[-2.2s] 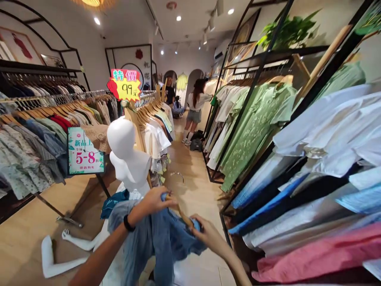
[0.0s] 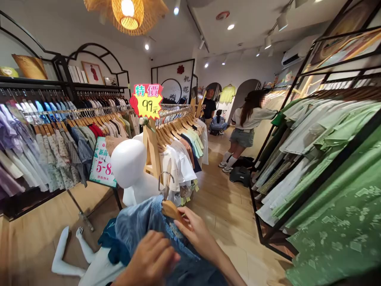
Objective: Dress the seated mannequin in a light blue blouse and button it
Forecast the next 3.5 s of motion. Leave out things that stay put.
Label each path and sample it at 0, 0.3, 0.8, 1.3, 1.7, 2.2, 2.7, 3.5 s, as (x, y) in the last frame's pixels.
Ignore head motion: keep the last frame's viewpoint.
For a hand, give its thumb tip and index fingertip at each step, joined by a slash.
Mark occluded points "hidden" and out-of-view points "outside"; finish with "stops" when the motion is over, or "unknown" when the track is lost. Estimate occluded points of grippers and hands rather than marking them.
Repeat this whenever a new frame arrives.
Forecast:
light blue blouse: (164, 242) (175, 263) (181, 275) (176, 275) (169, 259) (168, 251) (178, 249) (179, 263)
wooden hanger: (170, 210) (173, 208) (180, 214) (177, 213) (177, 217) (181, 218) (184, 214) (185, 212)
left hand: (171, 241)/(171, 237) (172, 242)/(172, 236) (174, 233)/(171, 230) (177, 234)/(174, 235) (175, 234)/(176, 238) (179, 240)/(176, 241) (179, 227)/(180, 236) (171, 213)/(168, 196)
right hand: (175, 218)/(173, 212) (180, 220)/(177, 219) (175, 243)/(176, 235) (177, 234)/(177, 242) (177, 238)/(179, 248) (180, 238)/(180, 247) (183, 232)/(183, 243) (185, 235)/(185, 240)

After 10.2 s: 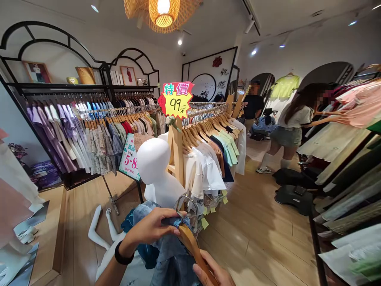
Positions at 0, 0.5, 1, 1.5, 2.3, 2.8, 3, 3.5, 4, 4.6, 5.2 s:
light blue blouse: (167, 254) (171, 250) (155, 246) (142, 238) (120, 222) (96, 216) (99, 217) (101, 224) (111, 232) (118, 234) (123, 239)
wooden hanger: hidden hidden hidden (180, 138) (174, 134) (160, 136) stops
left hand: (184, 231)/(189, 217) (162, 198)/(166, 191) (141, 198)/(143, 188) (119, 213)/(121, 204) (109, 191)/(116, 185) (104, 166)/(112, 161) (105, 163)/(113, 159) (113, 179)/(121, 171) (120, 196)/(125, 205) (127, 202)/(129, 205) (132, 207)/(132, 210)

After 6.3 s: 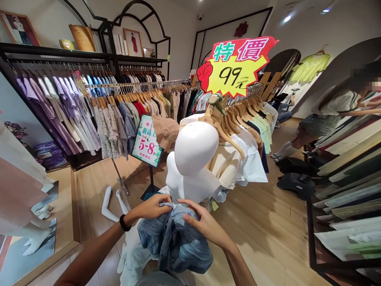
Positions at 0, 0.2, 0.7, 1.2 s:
light blue blouse: (176, 241) (174, 243) (173, 242) (173, 253)
left hand: (173, 207)/(172, 209) (173, 207)/(175, 208) (177, 210)/(176, 212) (177, 216)/(176, 218)
right hand: (183, 213)/(178, 201) (176, 216)/(174, 206) (180, 211)/(178, 212) (177, 217)/(176, 219)

